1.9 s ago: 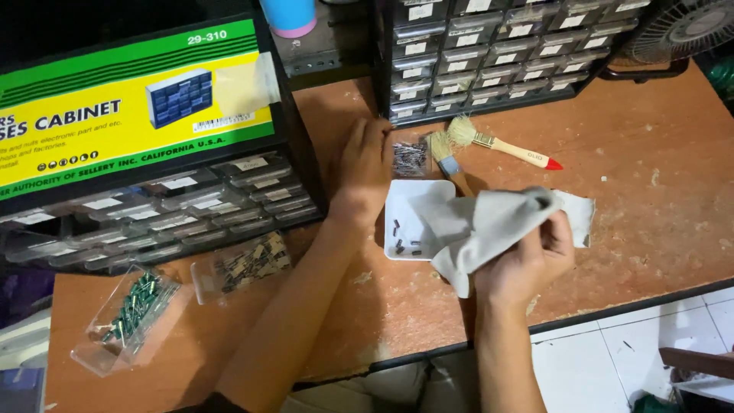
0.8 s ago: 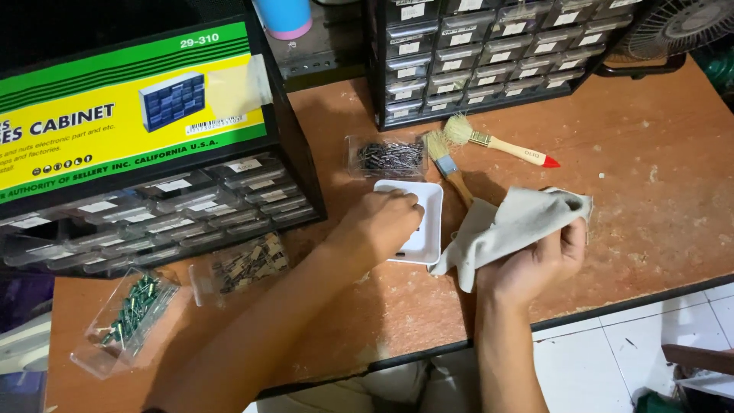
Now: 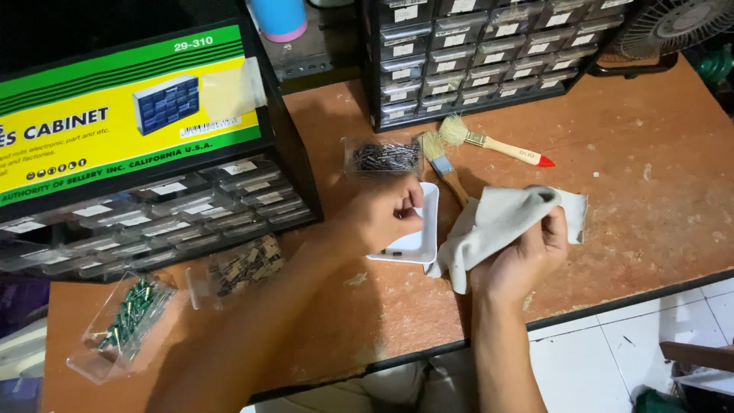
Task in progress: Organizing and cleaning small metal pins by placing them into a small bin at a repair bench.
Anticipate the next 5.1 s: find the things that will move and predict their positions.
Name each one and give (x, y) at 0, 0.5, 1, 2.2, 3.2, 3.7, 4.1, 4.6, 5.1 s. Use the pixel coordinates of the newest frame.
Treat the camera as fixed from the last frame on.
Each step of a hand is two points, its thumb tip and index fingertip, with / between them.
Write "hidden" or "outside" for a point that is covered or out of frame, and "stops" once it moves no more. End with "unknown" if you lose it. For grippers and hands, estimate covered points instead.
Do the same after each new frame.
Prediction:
light grey wiping cloth: (491, 227) (428, 238) (434, 236) (414, 238) (413, 242) (419, 245) (420, 247) (410, 251) (412, 250)
small metal pin: hidden (413, 210) (415, 208) (393, 214) (393, 216) (397, 221) stops
left hand: (416, 218)/(414, 207) (414, 221)/(408, 201) (382, 211)/(387, 197) (389, 217)/(390, 211) (389, 219)/(391, 218) (388, 227)/(392, 220) (390, 226)/(392, 219) (391, 228)/(399, 217) (393, 232)/(398, 215)
right hand: (532, 197)/(526, 203) (425, 213)/(425, 201) (439, 207)/(439, 200) (413, 227)/(410, 212) (411, 227)/(410, 216) (420, 227)/(413, 219) (417, 235)/(411, 226) (400, 243)/(395, 226) (414, 234)/(409, 216)

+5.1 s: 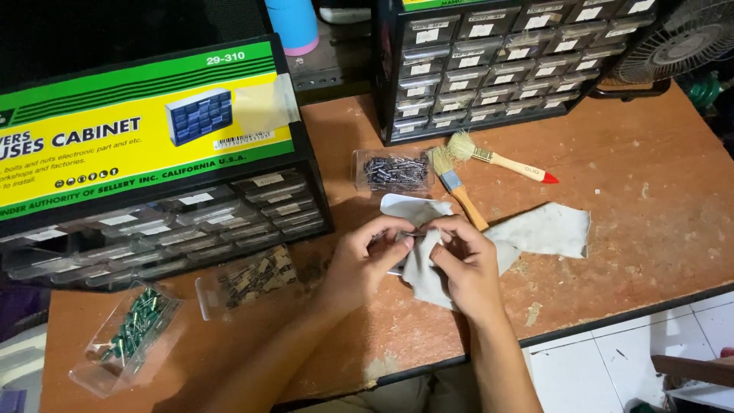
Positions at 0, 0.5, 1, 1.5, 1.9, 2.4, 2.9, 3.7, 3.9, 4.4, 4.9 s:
light grey wiping cloth: (427, 262) (430, 260) (451, 249) (451, 247) (437, 254) (422, 258) (415, 257) (416, 255) (419, 252) (422, 256) (414, 254)
left hand: (410, 243)/(415, 228) (416, 235)/(415, 234) (400, 199)/(396, 194) (395, 177)/(402, 171) (404, 229)/(421, 195) (394, 243)/(414, 218) (389, 251)/(409, 218) (391, 234)/(404, 210) (394, 227)/(401, 211) (400, 221)/(404, 208) (398, 228)/(405, 210)
right hand: (428, 246)/(424, 228) (435, 245)/(435, 224) (471, 222)/(471, 213) (470, 224)/(471, 213) (438, 234)/(436, 211) (415, 243)/(414, 227) (408, 241)/(405, 229) (411, 236)/(411, 235) (420, 232)/(422, 228) (424, 231)/(424, 226) (417, 231)/(414, 220)

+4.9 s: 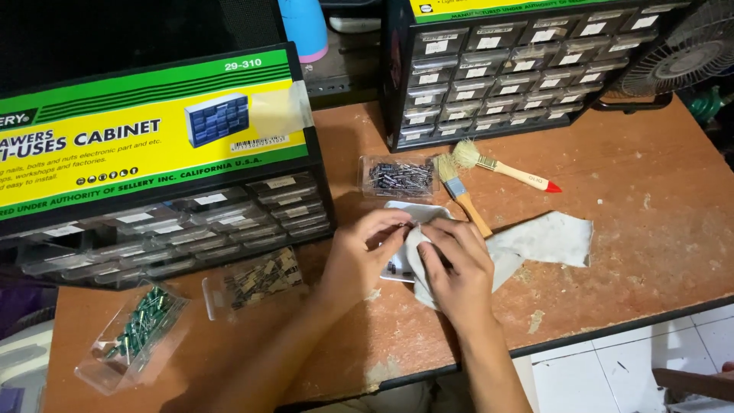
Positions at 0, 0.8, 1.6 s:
light grey wiping cloth: (419, 259) (424, 254) (446, 250)
right hand: (422, 237)/(420, 226) (430, 231)/(441, 231) (468, 224)/(472, 215)

